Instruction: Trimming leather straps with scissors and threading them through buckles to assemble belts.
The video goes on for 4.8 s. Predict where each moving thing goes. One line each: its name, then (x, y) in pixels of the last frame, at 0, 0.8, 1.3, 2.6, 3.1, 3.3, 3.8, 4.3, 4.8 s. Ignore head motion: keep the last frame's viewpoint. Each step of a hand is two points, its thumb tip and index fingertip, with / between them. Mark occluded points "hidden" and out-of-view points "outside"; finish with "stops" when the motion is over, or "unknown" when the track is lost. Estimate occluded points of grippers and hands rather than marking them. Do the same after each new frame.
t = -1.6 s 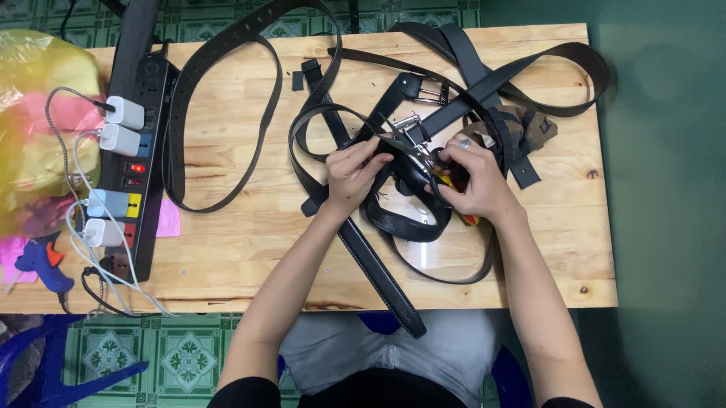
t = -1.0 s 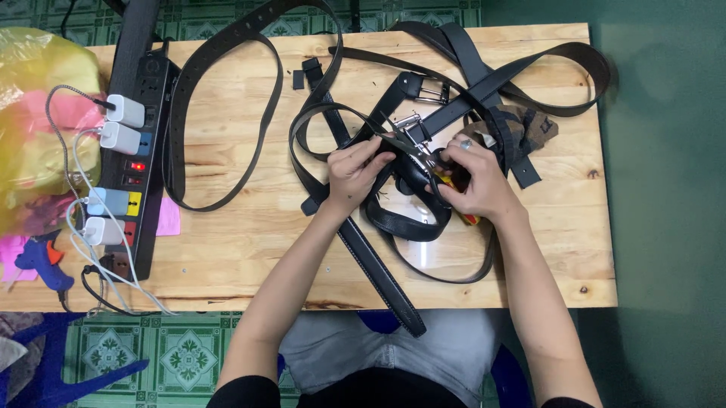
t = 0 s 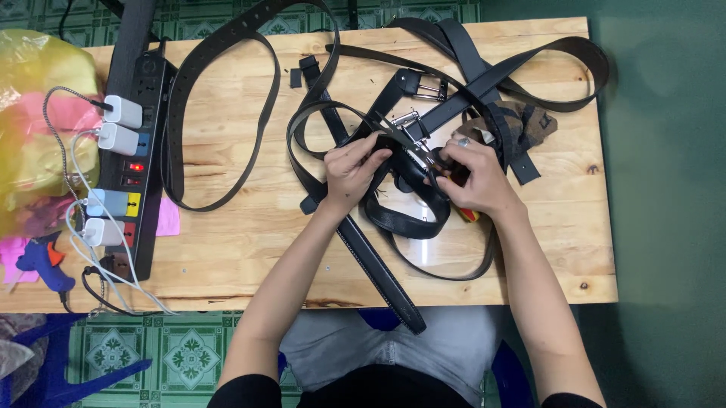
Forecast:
black-handled scissors: (420, 153) (431, 132) (428, 128) (409, 147) stops
glossy black leather strap: (411, 227) (412, 226) (411, 221) (418, 227) (419, 228) (420, 228) (421, 231) stops
left hand: (390, 150)/(386, 132) (379, 138)/(388, 134) (356, 130)/(364, 104) (372, 130)/(377, 122) (378, 132)/(383, 118) (378, 134)/(383, 122) (381, 137)/(385, 125) (384, 141)/(386, 130) (383, 141)/(385, 131)
right hand: (431, 178)/(445, 171) (432, 163)/(445, 157) (429, 164)/(444, 157) (414, 170)/(429, 156) (415, 174)/(432, 160) stops

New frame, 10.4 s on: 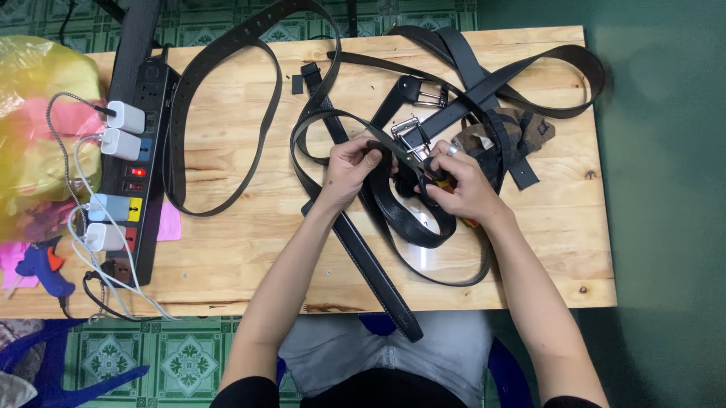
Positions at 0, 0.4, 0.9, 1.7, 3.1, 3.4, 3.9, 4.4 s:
black-handled scissors: (414, 162) (413, 162) (414, 164) (414, 165) (413, 162) (429, 147) (449, 131) (427, 141)
left hand: (392, 151)/(397, 144) (394, 150)/(400, 142) (396, 152)/(400, 143) (396, 155)/(399, 147) (388, 150)/(392, 141) (365, 140)/(381, 137) (379, 154)/(386, 131) (388, 153)/(377, 146)
right hand: (420, 185)/(438, 178) (417, 194)/(435, 176) (420, 194)/(436, 176) (418, 195)/(436, 177) (421, 186)/(441, 176) (430, 170)/(452, 171) (446, 153)/(463, 160) (434, 161)/(451, 162)

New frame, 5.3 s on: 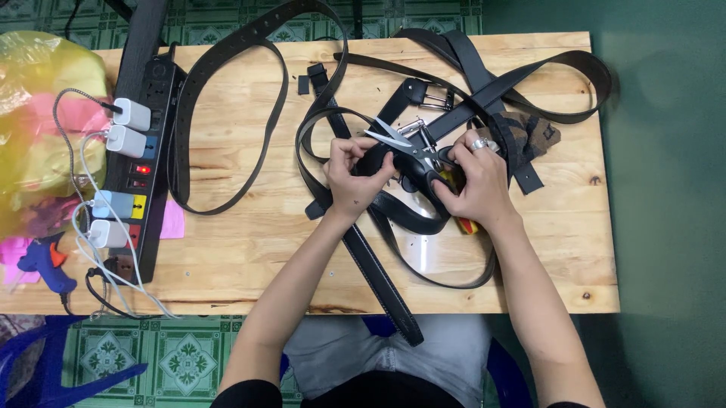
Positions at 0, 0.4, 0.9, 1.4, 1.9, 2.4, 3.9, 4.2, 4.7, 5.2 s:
black-handled scissors: (417, 153) (417, 155) (417, 156) (418, 158) (425, 149) (430, 135) (476, 117) (480, 118) (480, 116) (473, 116)
left hand: (388, 150)/(357, 157) (387, 151)/(359, 164) (389, 155)/(362, 171) (396, 159)/(367, 179) (396, 156)/(367, 177) (390, 154)/(365, 163) (367, 145)/(401, 131) (379, 149)/(407, 140) (393, 176)/(394, 173) (396, 175)/(394, 174)
right hand: (431, 181)/(454, 169) (429, 181)/(453, 169) (429, 182)/(452, 169) (428, 187)/(451, 172) (437, 176)/(458, 170) (439, 171)/(461, 165) (479, 151)/(507, 133) (484, 151)/(505, 138) (486, 156)/(500, 140) (481, 156)/(498, 138)

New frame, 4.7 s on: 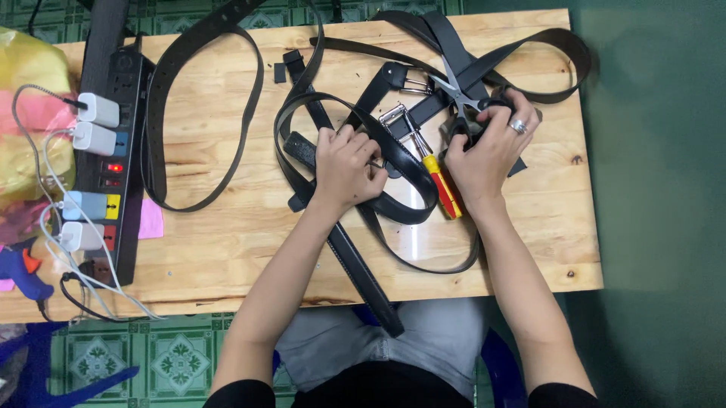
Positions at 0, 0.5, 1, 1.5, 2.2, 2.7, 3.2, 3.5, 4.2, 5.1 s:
left hand: (374, 163)/(375, 159) (376, 162)/(374, 160) (389, 137)/(394, 129) (383, 108)/(387, 105) (388, 111)/(389, 114) (374, 104)/(374, 108) (379, 113)/(375, 106) (392, 116)/(383, 95) (364, 129)/(356, 138) (382, 113)/(383, 116)
right hand: (467, 139)/(480, 121) (462, 139)/(477, 120) (411, 149)/(408, 137) (393, 118)/(389, 104) (398, 116)/(396, 113) (414, 107)/(408, 107) (413, 107)/(410, 106) (413, 110)/(410, 107) (393, 116)/(395, 118) (391, 118)/(389, 106)

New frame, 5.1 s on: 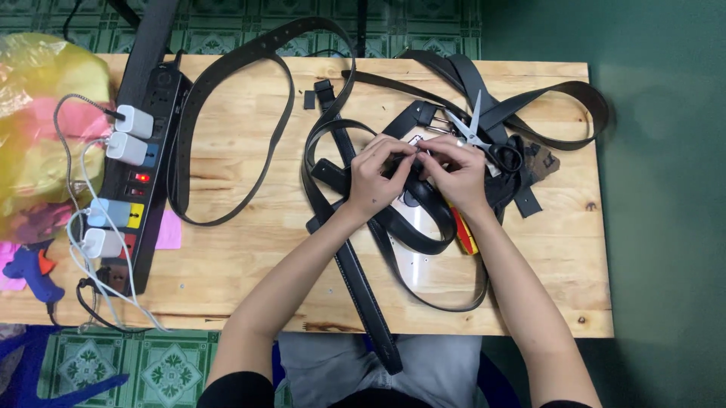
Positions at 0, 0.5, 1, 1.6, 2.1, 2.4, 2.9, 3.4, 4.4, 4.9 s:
silver belt buckle: (416, 145) (417, 145) (421, 143) (420, 143) (416, 145) (415, 147) (414, 161) (422, 157) (414, 163) (417, 149)
left hand: (415, 151)/(415, 154) (415, 152)/(416, 158) (415, 146)/(420, 149) (414, 148)/(410, 144) (410, 148)/(408, 143) (410, 153)/(410, 145) (406, 162)/(407, 152) stops
right hand: (420, 154)/(420, 143) (426, 150)/(418, 145) (430, 149)/(423, 140) (425, 149)/(427, 132) (422, 150)/(420, 139) (419, 154)/(420, 146) (418, 150)/(419, 151) (434, 143)/(434, 149) (425, 146)/(425, 151) (437, 142)/(433, 145)

